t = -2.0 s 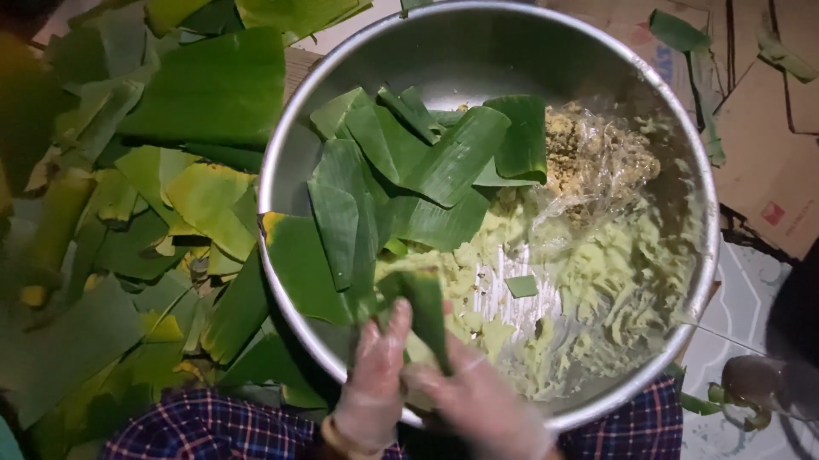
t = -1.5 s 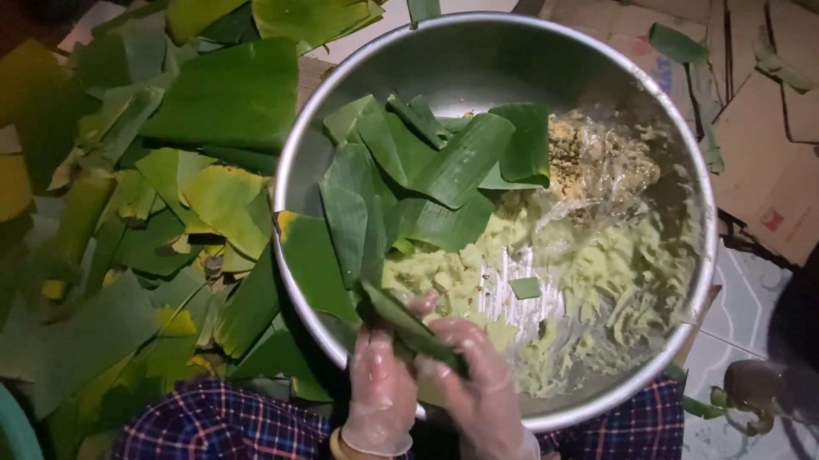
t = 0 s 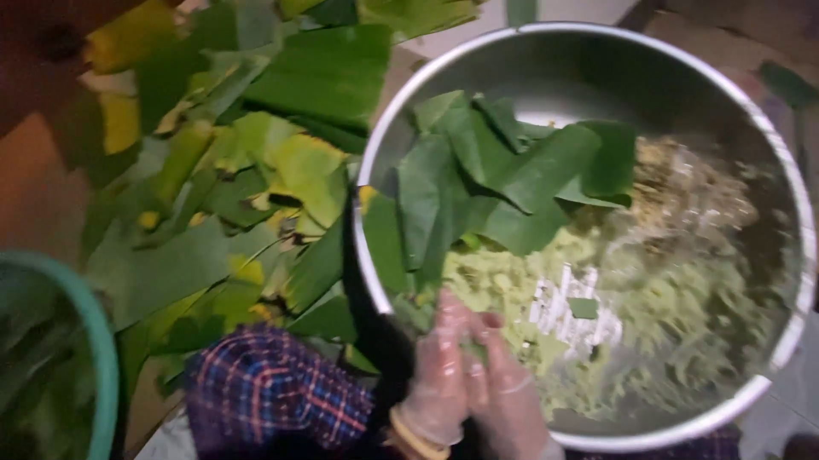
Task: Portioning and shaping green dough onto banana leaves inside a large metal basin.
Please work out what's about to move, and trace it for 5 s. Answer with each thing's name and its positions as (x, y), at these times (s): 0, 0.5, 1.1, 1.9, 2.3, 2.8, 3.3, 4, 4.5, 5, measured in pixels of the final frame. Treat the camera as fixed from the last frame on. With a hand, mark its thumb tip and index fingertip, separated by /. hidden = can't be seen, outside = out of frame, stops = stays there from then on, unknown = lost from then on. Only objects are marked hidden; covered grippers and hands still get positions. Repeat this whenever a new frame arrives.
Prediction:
folded banana leaf parcel: (425, 319) (194, 369) hidden hidden hidden hidden hidden hidden hidden hidden
lump of green dough: hidden hidden hidden hidden (542, 391) (495, 333) (527, 329) (510, 320) (522, 312) (500, 324)
left hand: (460, 337)/(473, 313) (171, 341)/(181, 350) (234, 287)/(183, 238) (475, 276)/(481, 253) (487, 283)/(492, 264) (486, 290)/(518, 273) (518, 305)/(545, 285) (534, 326)/(531, 283) (494, 275)/(537, 296) (501, 297)/(509, 275)
right hand: (469, 366)/(472, 332) (526, 399)/(522, 367) (492, 322)/(489, 308) (521, 384)/(516, 383) (535, 405)/(541, 389) (492, 358)/(489, 297) (523, 341)/(522, 329) (637, 324)/(626, 330) (733, 330)/(713, 311) (631, 332)/(634, 328)

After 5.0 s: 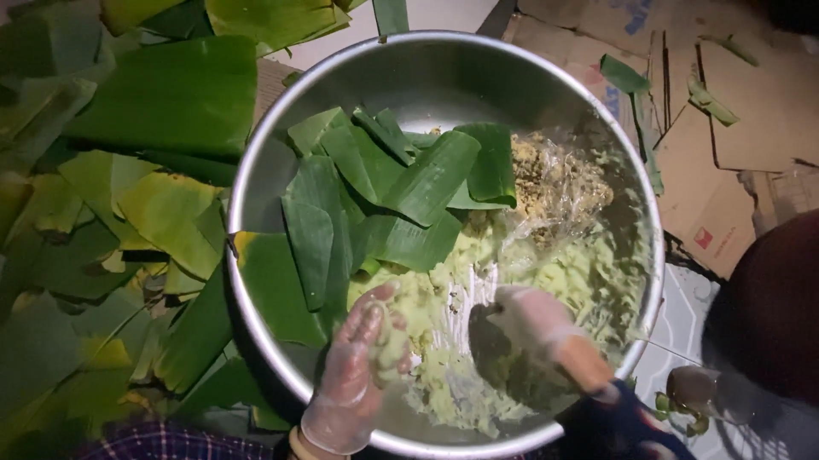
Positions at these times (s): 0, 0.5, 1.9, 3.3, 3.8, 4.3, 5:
left hand: (385, 315)/(392, 288) (383, 312)/(400, 299) (363, 307)/(403, 295) (378, 321)/(408, 293) (381, 321)/(404, 286) (378, 324)/(405, 291) (374, 337)/(412, 307)
right hand: (511, 314)/(513, 309) (562, 215)/(548, 202) (403, 346)/(393, 331) (378, 351)/(390, 304) (389, 345)/(383, 313) (389, 353)/(380, 318) (384, 355)/(381, 312)

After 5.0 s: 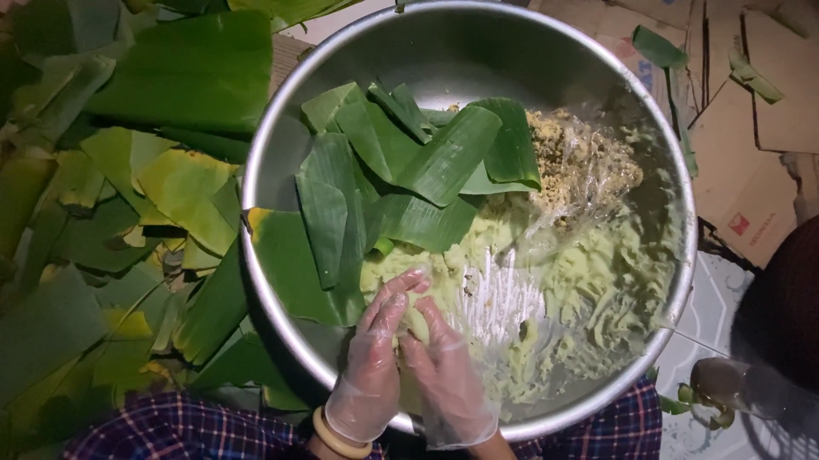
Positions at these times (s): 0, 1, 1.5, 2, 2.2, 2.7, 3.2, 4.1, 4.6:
lump of green dough: (415, 322) (413, 330) (414, 331) (413, 328) (413, 329) (412, 337) (405, 338) (413, 326) (413, 327)
left hand: (390, 319)/(429, 289) (417, 332)/(432, 296) (404, 312)/(422, 286) (406, 331)/(430, 297) (403, 318)/(424, 285) (402, 317)/(421, 280) (378, 307)/(412, 274) (423, 332)/(424, 284) (424, 341)/(423, 292)
right hand: (400, 336)/(397, 293) (400, 350)/(397, 299) (397, 350)/(395, 299) (400, 353)/(392, 304) (402, 351)/(393, 307) (410, 339)/(401, 305) (405, 338)/(401, 313) (404, 343)/(406, 290) (405, 352)/(407, 286)

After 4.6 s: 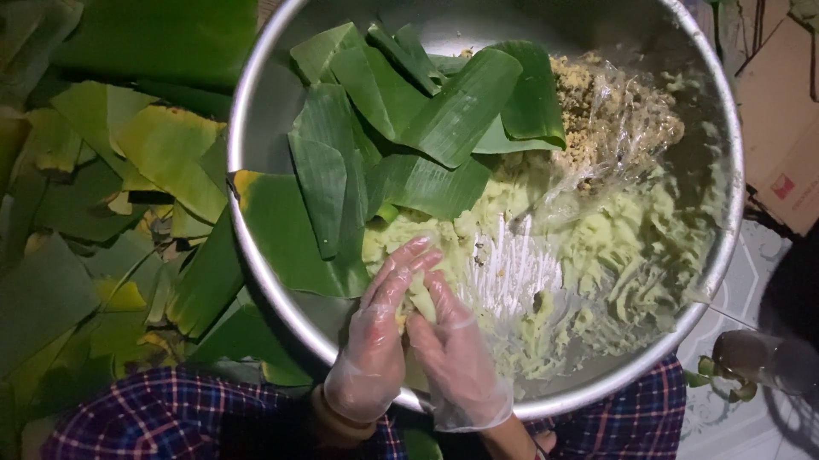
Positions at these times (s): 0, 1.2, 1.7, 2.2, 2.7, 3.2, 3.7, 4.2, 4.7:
lump of green dough: (418, 299) (393, 297) (405, 280) (388, 280) (419, 289) (405, 303) (405, 304) (417, 308) (416, 303)
left hand: (429, 315)/(428, 262) (388, 286)/(383, 245) (431, 295)/(414, 240) (389, 289)/(380, 223) (390, 287)/(413, 239) (384, 294)/(406, 237) (398, 276)/(407, 232) (436, 298)/(432, 260) (415, 302)/(440, 260)
right hand: (411, 323)/(414, 254) (405, 317)/(403, 287) (418, 312)/(410, 285) (456, 290)/(491, 234) (404, 310)/(412, 260) (395, 320)/(395, 256) (391, 321)/(382, 282) (402, 317)/(395, 284) (401, 321)/(388, 277)

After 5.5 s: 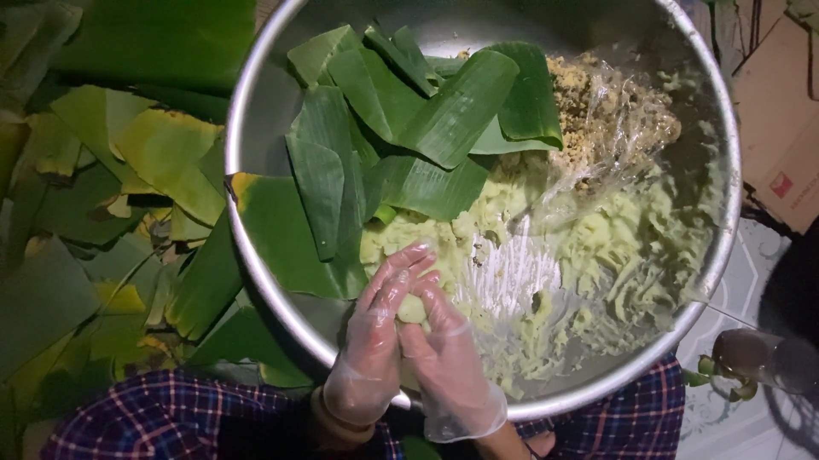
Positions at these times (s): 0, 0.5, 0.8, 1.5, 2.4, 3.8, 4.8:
lump of green dough: (411, 309) (411, 308) (411, 307) (410, 310) (384, 294) (402, 305) (399, 305)
left hand: (411, 309)/(439, 266) (416, 305)/(431, 262) (426, 340)/(432, 261) (415, 282)/(431, 254) (370, 337)/(383, 282) (416, 335)/(420, 259) (419, 311)/(417, 267)
right hand: (404, 333)/(388, 282) (404, 332)/(388, 283) (404, 332)/(389, 280) (410, 331)/(391, 277) (391, 315)/(390, 264) (398, 320)/(389, 274) (403, 326)/(390, 274)

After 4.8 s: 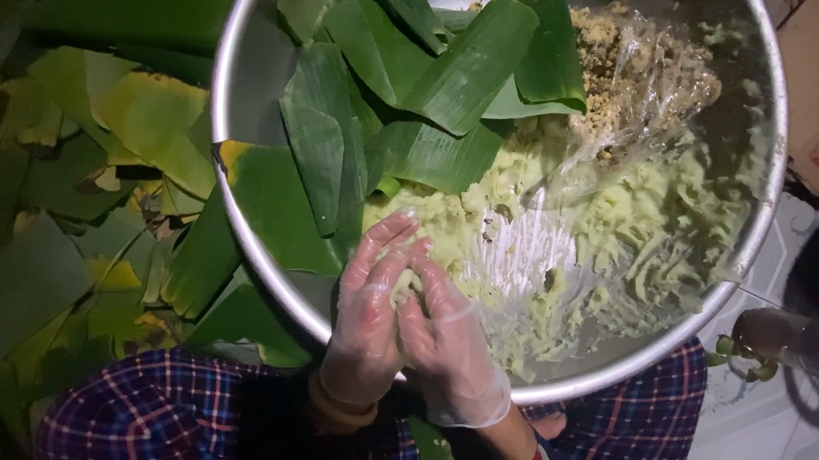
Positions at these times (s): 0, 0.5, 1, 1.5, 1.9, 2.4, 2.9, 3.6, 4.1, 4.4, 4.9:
lump of green dough: (406, 286) (404, 284) (403, 284) (406, 269) (397, 272) (402, 263) (377, 275) (422, 281) (432, 274) (423, 277) (404, 266)
left hand: (426, 294)/(425, 246) (419, 289)/(429, 244) (426, 284)/(423, 243) (420, 280)/(420, 220) (412, 269)/(409, 214) (431, 274)/(410, 213) (381, 313)/(376, 213) (411, 279)/(411, 234) (427, 275)/(425, 238) (404, 275)/(432, 227) (404, 251)/(408, 219)
right hand: (410, 307)/(397, 252) (410, 304)/(397, 253) (411, 304)/(398, 252) (415, 287)/(410, 243) (408, 295)/(403, 270) (412, 292)/(412, 275) (476, 269)/(484, 245) (408, 293)/(400, 255) (409, 292)/(412, 254) (419, 295)/(410, 244) (500, 279)/(495, 251)

